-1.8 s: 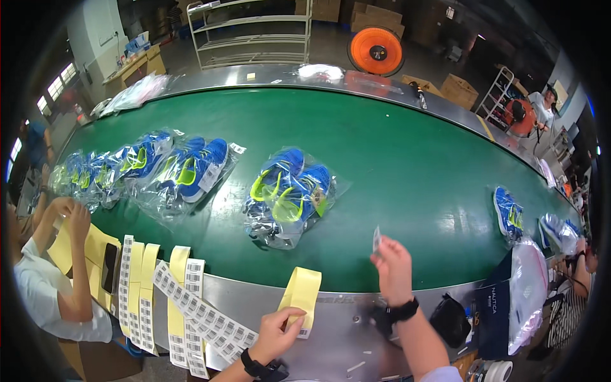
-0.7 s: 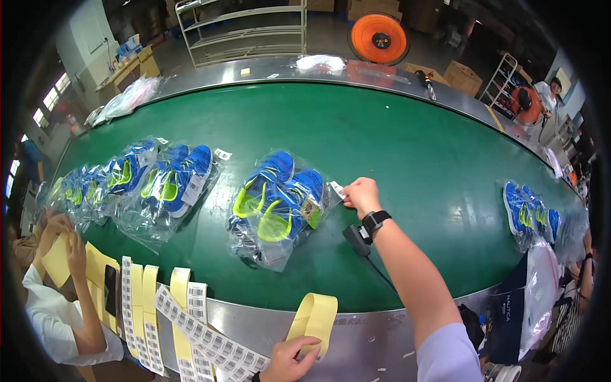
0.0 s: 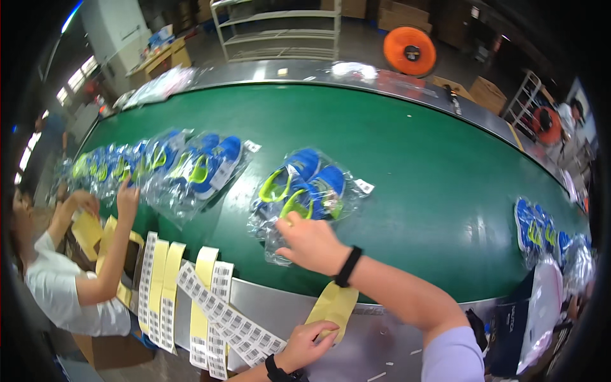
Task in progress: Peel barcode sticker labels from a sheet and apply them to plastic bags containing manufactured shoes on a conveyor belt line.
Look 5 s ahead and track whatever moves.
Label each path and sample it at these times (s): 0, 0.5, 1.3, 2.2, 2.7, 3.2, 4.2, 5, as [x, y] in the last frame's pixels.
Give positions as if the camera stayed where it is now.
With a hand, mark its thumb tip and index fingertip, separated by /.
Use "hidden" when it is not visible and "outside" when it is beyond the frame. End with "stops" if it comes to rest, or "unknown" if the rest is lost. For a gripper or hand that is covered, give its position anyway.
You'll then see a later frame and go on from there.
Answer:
yellow label backing strip: [333, 308] [330, 304] [329, 303] [352, 312] [364, 310] [367, 304] [332, 289] [346, 286]
bagged pair of blue shoes: [300, 199] [258, 172] stops
bagged pair of blue shoes: [528, 227] [528, 227] [520, 232] [336, 203] stops
white barcode sticker: hidden hidden hidden hidden hidden hidden [424, 295] [388, 163]
left hand: [336, 334]/[337, 327] [329, 331]/[330, 326] [329, 330]/[330, 329] [358, 342]/[360, 331] [360, 345]/[365, 339] [364, 337]/[366, 331] [340, 331]/[340, 315] [361, 342]/[365, 328]
right hand: [286, 247]/[286, 229] [393, 201]/[394, 188] [508, 229]/[506, 229] [368, 349]/[366, 348] [379, 346]/[380, 342] [375, 345]/[379, 341] [429, 296]/[429, 298] [389, 164]/[389, 165]

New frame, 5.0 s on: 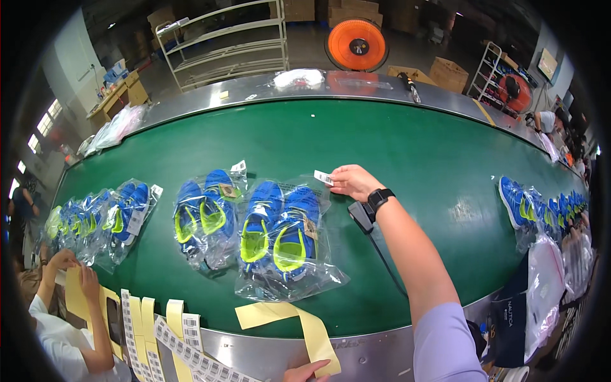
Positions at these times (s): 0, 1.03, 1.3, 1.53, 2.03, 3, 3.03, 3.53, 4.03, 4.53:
yellow label backing strip: [298, 323] [294, 314] [308, 330] [331, 358] outside hidden hidden hidden hidden hidden
white barcode sticker: [324, 178] [313, 196] stops
strip of barcode labels: [218, 381] [218, 381] [218, 381] [218, 381] [218, 381] [218, 381] [218, 381] [325, 381] [447, 340] [414, 334]
left hand: [326, 377]/[327, 363] [314, 361]/[316, 351] [318, 365]/[322, 358] outside outside outside outside [219, 348]/[215, 347] outside [365, 357]/[364, 340]
right hand: [331, 174]/[331, 176] [395, 305]/[387, 300] [395, 325]/[387, 323] [395, 325]/[390, 324] [409, 320]/[401, 316] [401, 328]/[397, 325] [398, 329]/[394, 326] [374, 337]/[367, 339] [389, 344]/[377, 339] [378, 343]/[370, 344]

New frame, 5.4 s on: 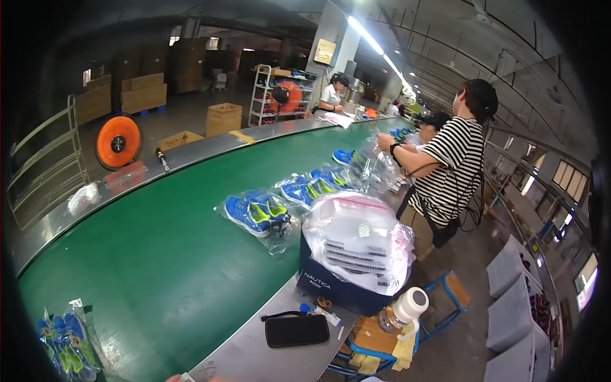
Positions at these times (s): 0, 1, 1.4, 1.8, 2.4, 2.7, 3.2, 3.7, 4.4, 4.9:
strip of barcode labels: [186, 378] hidden hidden outside outside outside outside outside stops
bagged pair of blue shoes: [256, 213] [256, 213] [256, 213] [256, 213] [256, 213] [238, 223] [119, 317] stops
white barcode sticker: hidden hidden hidden hidden [184, 245] [224, 220] [102, 270] [156, 246] [155, 254] [157, 264]
left hand: outside/[180, 375] outside outside outside outside/[192, 378] outside/[197, 372] outside/[198, 373] outside/[203, 378] stops
right hand: outside outside outside outside/[201, 381] [207, 268]/[197, 251] [251, 237]/[233, 221] [130, 302]/[114, 273] [158, 264]/[166, 248] [160, 251]/[164, 250] [161, 260]/[165, 258]

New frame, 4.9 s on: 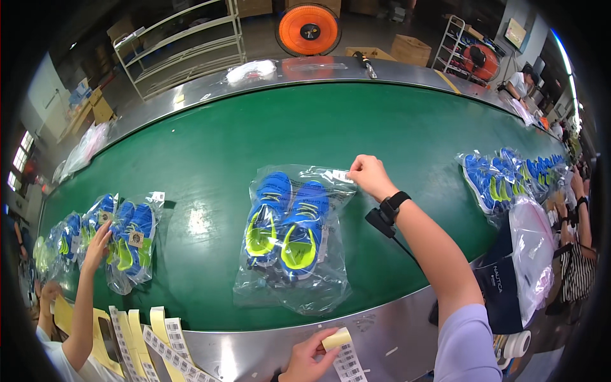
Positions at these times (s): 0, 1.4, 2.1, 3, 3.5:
strip of barcode labels: [346, 357] [354, 371] [357, 376] [361, 329] [368, 325]
left hand: [336, 350]/[334, 330] [323, 346]/[322, 337] [358, 352]/[361, 341] [354, 333]/[348, 314] [364, 335]/[360, 317]
right hand: [350, 175]/[355, 174] [344, 359]/[349, 351] [373, 341]/[375, 338] [361, 153]/[364, 151] [365, 159]/[366, 156]

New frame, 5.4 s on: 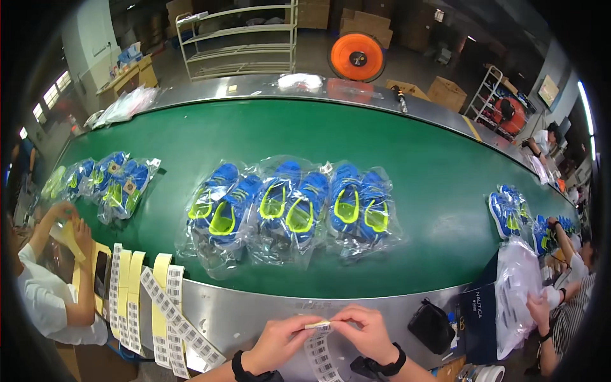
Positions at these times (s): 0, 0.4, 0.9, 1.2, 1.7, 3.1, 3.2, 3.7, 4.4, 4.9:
strip of barcode labels: [319, 351] [316, 344] [322, 332] [318, 318] [310, 306] [319, 309] [325, 316] [358, 326] [382, 334] [377, 331]
white barcode sticker: hidden hidden hidden [437, 182] [386, 175] stops
bagged pair of blue shoes: [505, 214] [505, 214] [505, 214] [505, 214] [505, 214] [500, 213] [501, 216] [417, 218] stops
left hand: [313, 332]/[319, 319] [315, 335]/[324, 323] [310, 321]/[308, 299] [306, 315]/[305, 295] [309, 322]/[307, 305] [317, 322]/[310, 304] [319, 324]/[312, 304] [338, 317]/[334, 300] [376, 321]/[379, 311] [378, 318]/[382, 308]
right hand: [334, 325]/[334, 320] [338, 331]/[337, 325] [361, 323]/[362, 323] [430, 184]/[432, 185] [385, 177]/[386, 177] [493, 231]/[494, 232] [497, 231]/[496, 231] [420, 268]/[414, 264] [392, 315]/[393, 306] [393, 310]/[394, 307]

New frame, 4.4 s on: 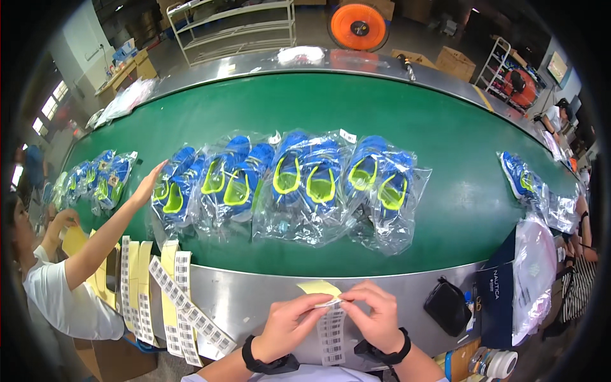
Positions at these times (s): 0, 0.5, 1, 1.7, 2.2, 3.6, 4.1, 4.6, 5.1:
strip of barcode labels: [330, 327] [325, 322] [327, 323] [328, 313] [331, 312] [335, 291] [322, 280] [373, 300] [377, 312]
white barcode sticker: hidden hidden [348, 298] [436, 165] [408, 180] [369, 135] stops
bagged pair of blue shoes: [521, 178] [521, 178] [521, 178] [521, 178] [521, 178] [521, 178] [507, 174] [401, 182] [401, 182]
left hand: [324, 311]/[328, 298] [328, 307]/[333, 295] [319, 302]/[317, 278] [315, 301]/[311, 281] [316, 301]/[314, 282] [328, 299]/[316, 276] [326, 302]/[314, 281] [353, 293]/[343, 270] [371, 305]/[373, 288]
right hand: [345, 306]/[345, 294] [349, 298]/[350, 295] [365, 291]/[367, 292] [425, 185]/[436, 177] [417, 181]/[417, 183] [484, 181]/[485, 179] [500, 187]/[500, 186] [397, 292]/[397, 279] [378, 316]/[380, 313]

